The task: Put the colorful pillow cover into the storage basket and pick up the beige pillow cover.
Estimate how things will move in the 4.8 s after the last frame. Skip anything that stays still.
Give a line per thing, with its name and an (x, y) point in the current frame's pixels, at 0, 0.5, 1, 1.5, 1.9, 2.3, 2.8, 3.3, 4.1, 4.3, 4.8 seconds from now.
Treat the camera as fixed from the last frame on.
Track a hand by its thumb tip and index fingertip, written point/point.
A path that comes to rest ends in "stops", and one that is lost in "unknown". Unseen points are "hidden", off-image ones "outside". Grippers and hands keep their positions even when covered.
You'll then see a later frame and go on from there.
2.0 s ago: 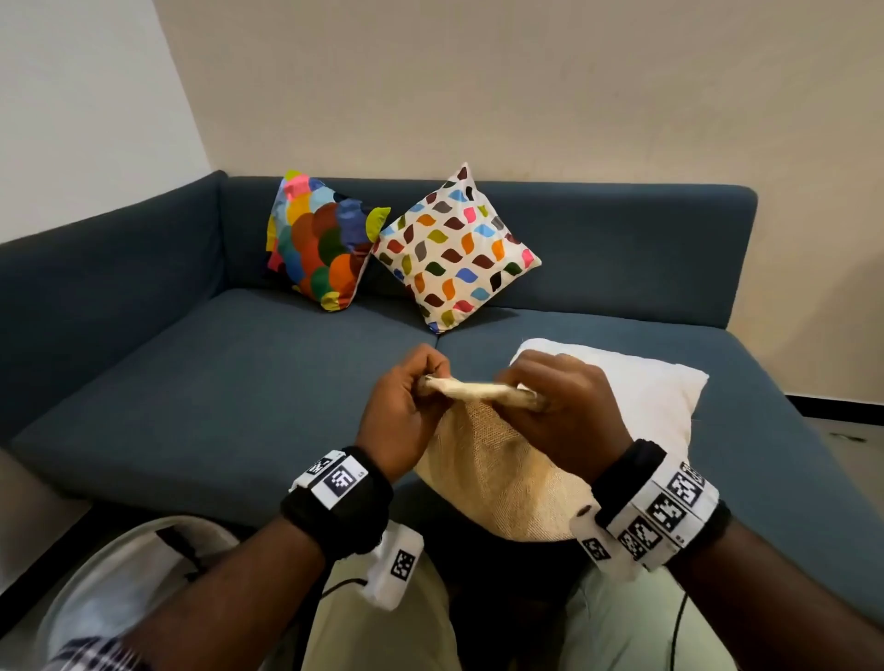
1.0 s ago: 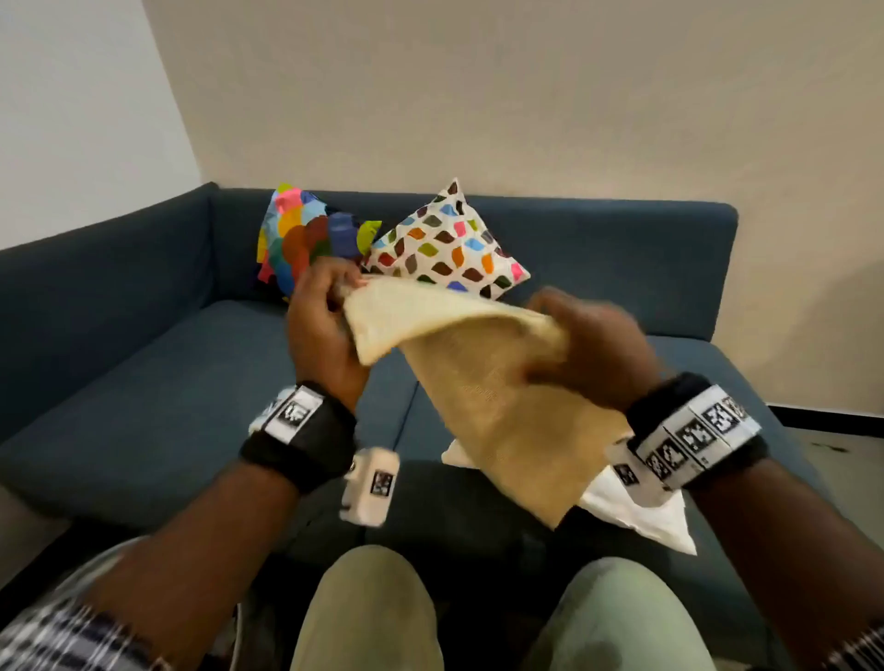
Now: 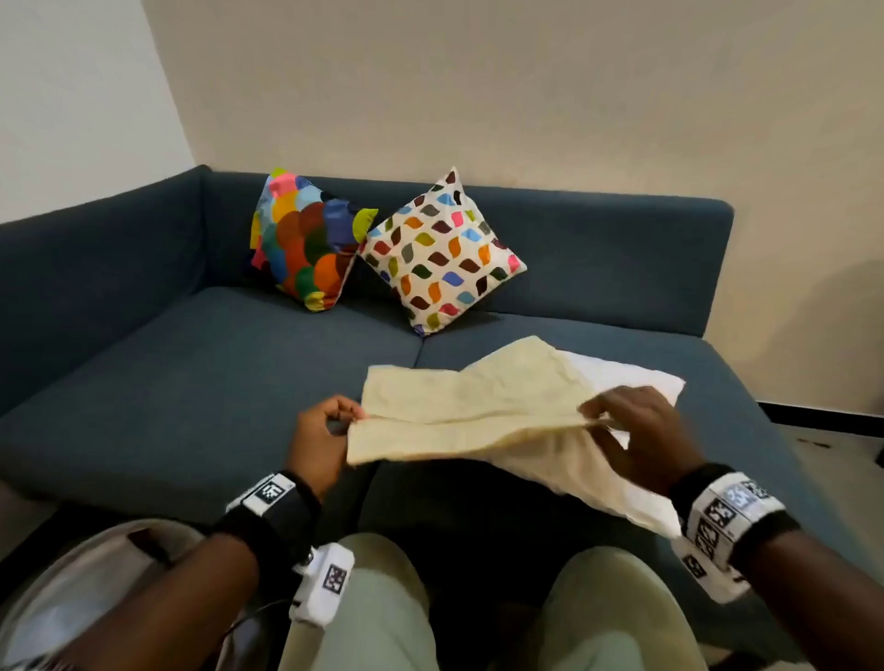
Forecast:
beige pillow cover: (511, 419) (512, 434) (508, 446) (509, 447) (510, 442) (511, 446) (494, 449) (494, 443) (492, 449) stops
left hand: (365, 437)/(363, 426) (386, 474)/(389, 468) (384, 455)/(370, 445) (403, 456)/(383, 443) (407, 456)/(405, 437) (403, 456)/(410, 439) (362, 452)/(370, 436) (448, 453)/(449, 452) (494, 465)/(486, 438) (487, 460)/(479, 450) (497, 468)/(485, 459)
right hand: (595, 427)/(589, 420) (432, 464)/(432, 471) (393, 488)/(406, 464) (405, 458)/(410, 460) (410, 460)/(412, 456) (419, 458)/(417, 456) (467, 461)/(469, 459) (474, 461)/(471, 460) (501, 453)/(500, 450) (503, 456)/(505, 455) (548, 447)/(548, 448)

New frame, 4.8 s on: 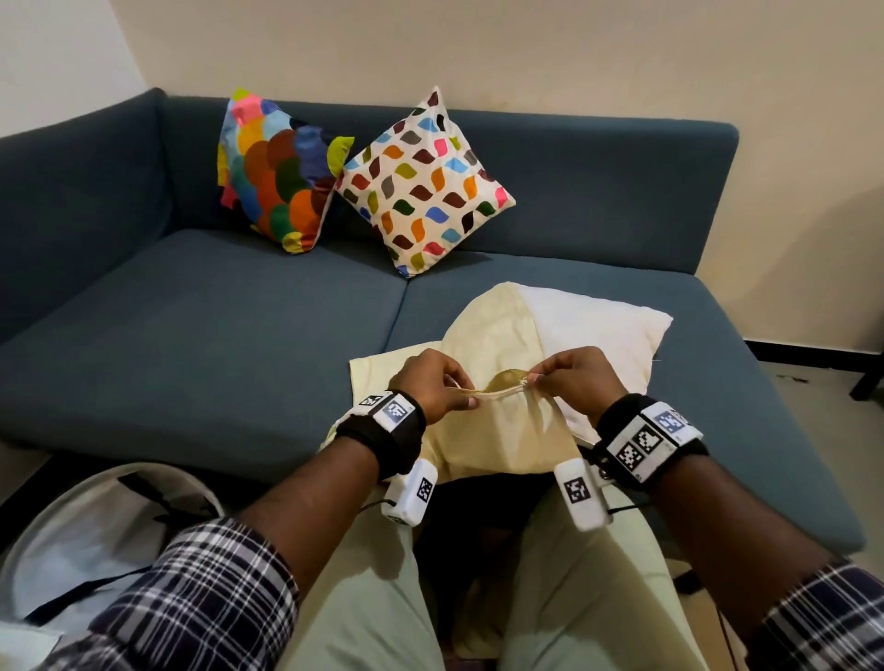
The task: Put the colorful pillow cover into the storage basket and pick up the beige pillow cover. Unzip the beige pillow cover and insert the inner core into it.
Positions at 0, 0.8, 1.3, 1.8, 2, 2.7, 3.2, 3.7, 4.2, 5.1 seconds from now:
beige pillow cover: (472, 387) (482, 390) (478, 404) (469, 431) (459, 454) (460, 392) (450, 393) (452, 380) (467, 357) (450, 338)
white inner pillow: (587, 353) (593, 358) (649, 251) (656, 237) (606, 353) (563, 522) (563, 522) (563, 522) (563, 522) (520, 469)
left hand: (479, 404)/(468, 396) (471, 375)/(466, 376) (449, 353)/(471, 370) (442, 378)/(442, 373) (445, 380)/(433, 388) (466, 382)/(480, 351) (465, 383)/(479, 341) (373, 395)/(369, 386) (419, 409)/(419, 413) (393, 380)/(391, 374)
right hand: (531, 383)/(532, 384) (594, 378)/(636, 401) (662, 258)/(680, 229) (808, 188)/(793, 200) (731, 333)/(750, 316) (566, 311)/(596, 353) (476, 357)/(505, 361) (562, 348)/(577, 362) (571, 352)/(566, 364) (420, 399)/(429, 379)

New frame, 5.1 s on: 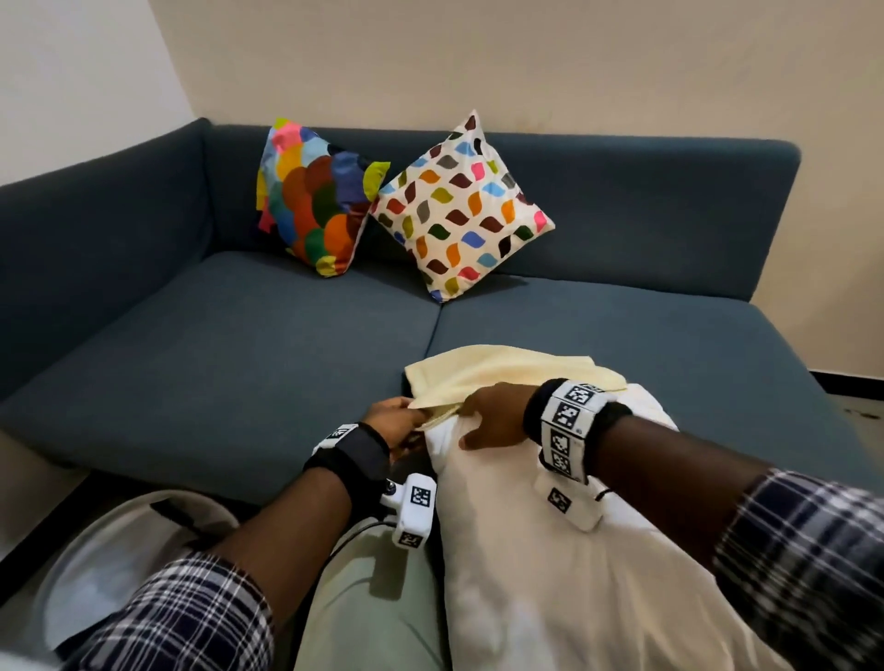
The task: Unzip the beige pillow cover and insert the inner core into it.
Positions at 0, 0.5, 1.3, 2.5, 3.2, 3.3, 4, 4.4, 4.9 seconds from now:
beige pillow cover: (490, 376) (454, 372) (502, 385) (507, 377) (531, 395) (532, 395) (543, 383) (515, 388) (527, 377)
white inner pillow: (573, 533) (581, 521) (611, 544) (598, 542) (579, 552) (578, 554) (598, 556) (573, 551) (576, 541)
left hand: (428, 419)/(427, 412) (421, 418)/(427, 417) (446, 419)/(449, 409) (598, 404)/(598, 394) (434, 442)/(419, 442) (438, 450)/(423, 450) (580, 419)/(560, 371) (588, 431)/(576, 387) (565, 405)/(580, 404)
right hand: (460, 445)/(467, 420) (500, 403)/(496, 363) (610, 363)/(631, 360) (593, 401)/(611, 391) (649, 413)/(664, 430) (657, 419)/(669, 432) (619, 398)/(630, 397) (608, 412)/(616, 407) (596, 401)/(594, 403)

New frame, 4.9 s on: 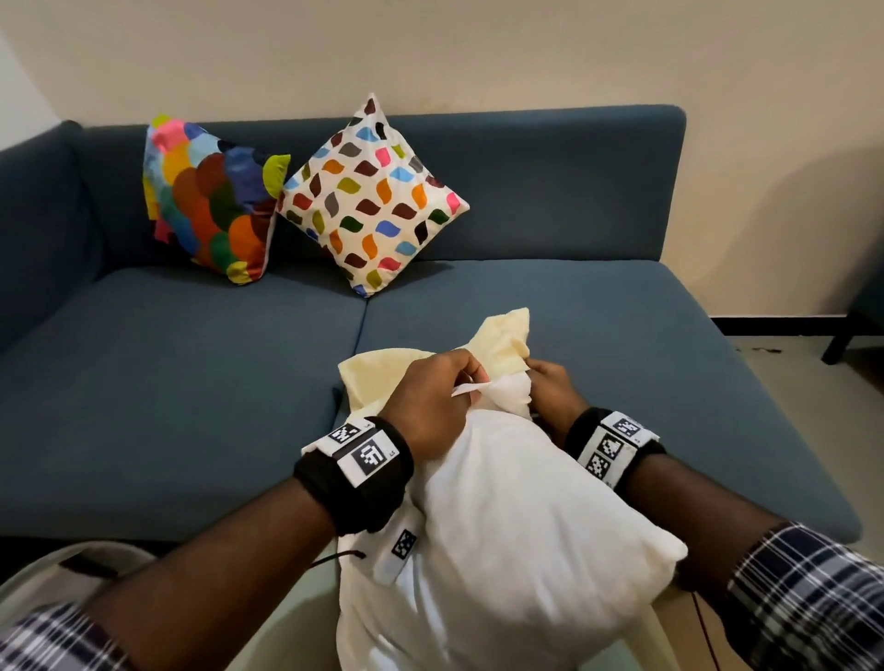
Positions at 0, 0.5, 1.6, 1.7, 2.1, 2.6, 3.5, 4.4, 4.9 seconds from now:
beige pillow cover: (435, 367) (450, 364) (467, 383) (468, 384) (473, 387) (463, 365) (455, 358) (404, 364) (412, 360)
white inner pillow: (490, 526) (473, 523) (518, 562) (519, 563) (515, 545) (492, 495) (495, 495) (467, 463) (466, 473)
left hand: (469, 390)/(483, 387) (436, 377)/(445, 360) (499, 420)/(461, 433) (488, 424)/(450, 440) (416, 439)/(410, 412) (359, 416)/(359, 419) (393, 383)/(369, 382) (376, 449)/(352, 436) (425, 375)/(433, 373)
right hand: (509, 380)/(507, 382) (500, 387)/(524, 389) (504, 425)/(517, 366) (509, 430)/(515, 368) (552, 421)/(537, 392) (561, 385)/(571, 368) (438, 378)/(428, 373) (428, 382)/(442, 373) (446, 452)/(458, 399)

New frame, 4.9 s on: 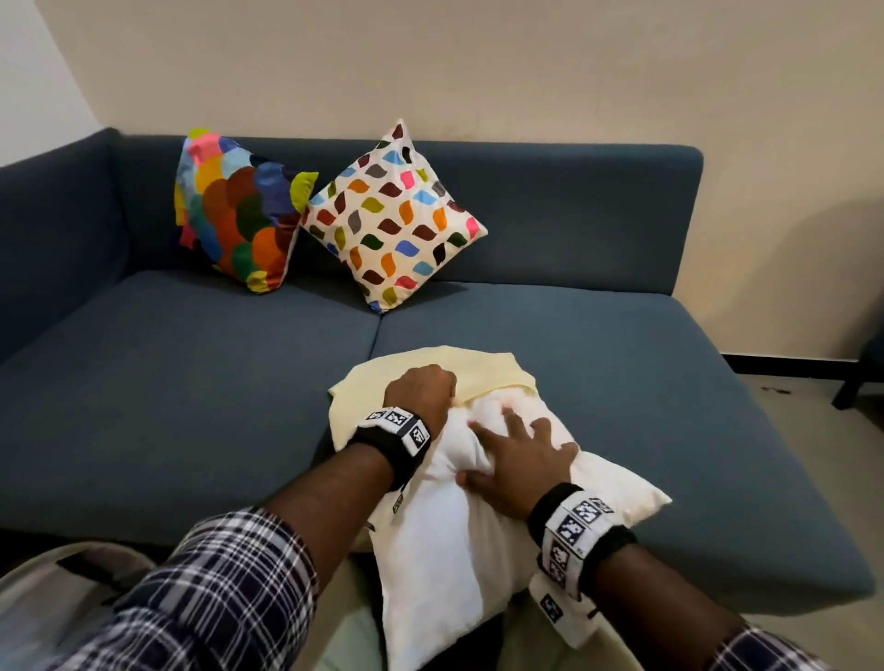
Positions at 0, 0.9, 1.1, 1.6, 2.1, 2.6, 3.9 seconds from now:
beige pillow cover: (428, 380) (407, 362) (402, 358) (398, 365) (424, 396) (415, 398) (421, 431)
white inner pillow: (477, 498) (445, 467) (443, 456) (432, 454) (429, 497) (407, 476) (369, 451)
left hand: (441, 396)/(448, 394) (427, 424)/(417, 407) (419, 417)/(400, 396) (364, 421)/(355, 431) (325, 457)/(329, 453) (499, 529)/(500, 423) (485, 409)/(479, 389)
right hand: (458, 475)/(472, 422) (500, 397)/(499, 395) (488, 378)/(503, 349) (500, 374)/(500, 384) (516, 438)/(509, 452) (518, 408)/(493, 412) (509, 427)/(509, 444)

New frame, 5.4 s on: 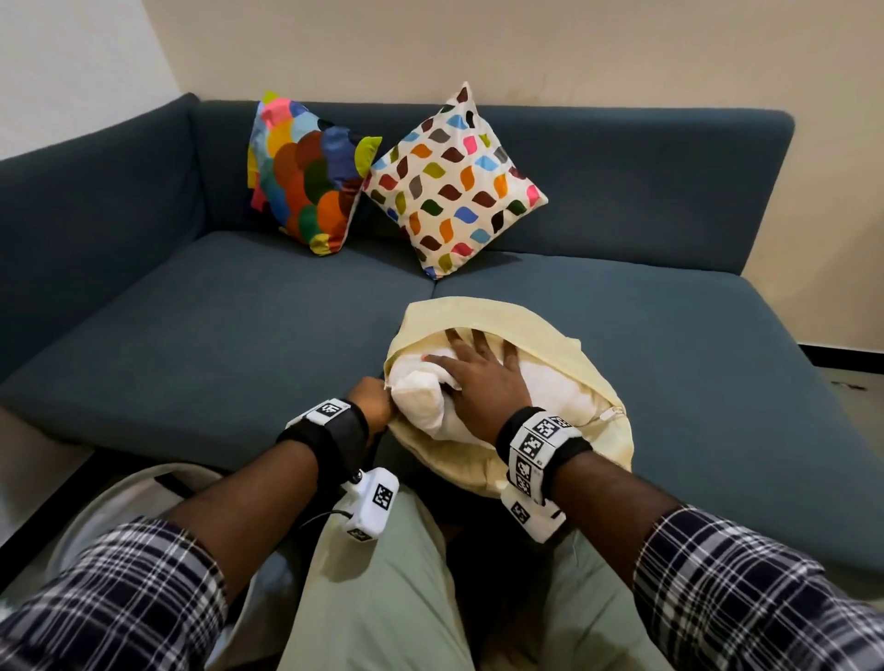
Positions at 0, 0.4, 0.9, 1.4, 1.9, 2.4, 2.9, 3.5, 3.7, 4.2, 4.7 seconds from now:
beige pillow cover: (508, 394) (503, 398) (490, 409) (492, 410) (491, 399) (489, 407) (494, 408) (498, 410) (497, 406) (488, 417) (496, 423)
white inner pillow: (497, 392) (499, 384) (487, 406) (489, 410) (480, 406) (477, 398) (487, 395) (483, 417) (504, 414) (508, 410) (506, 424)
left hand: (391, 401)/(390, 415) (391, 391)/(393, 412) (387, 424)/(395, 412) (425, 434)/(419, 378) (457, 421)/(447, 396) (429, 418)/(382, 436) (442, 449)/(404, 437) (465, 470)/(465, 454) (454, 469)/(438, 453) (424, 428)/(383, 444) (472, 427)/(436, 433)
right hand: (443, 379)/(425, 352) (455, 362)/(445, 328) (423, 410)/(433, 363) (513, 459)/(508, 445) (516, 454)/(519, 441) (550, 418)/(591, 431) (576, 418)/(601, 420) (489, 425)/(473, 413) (446, 434)/(430, 434) (448, 438)/(442, 429) (566, 465)/(573, 462)

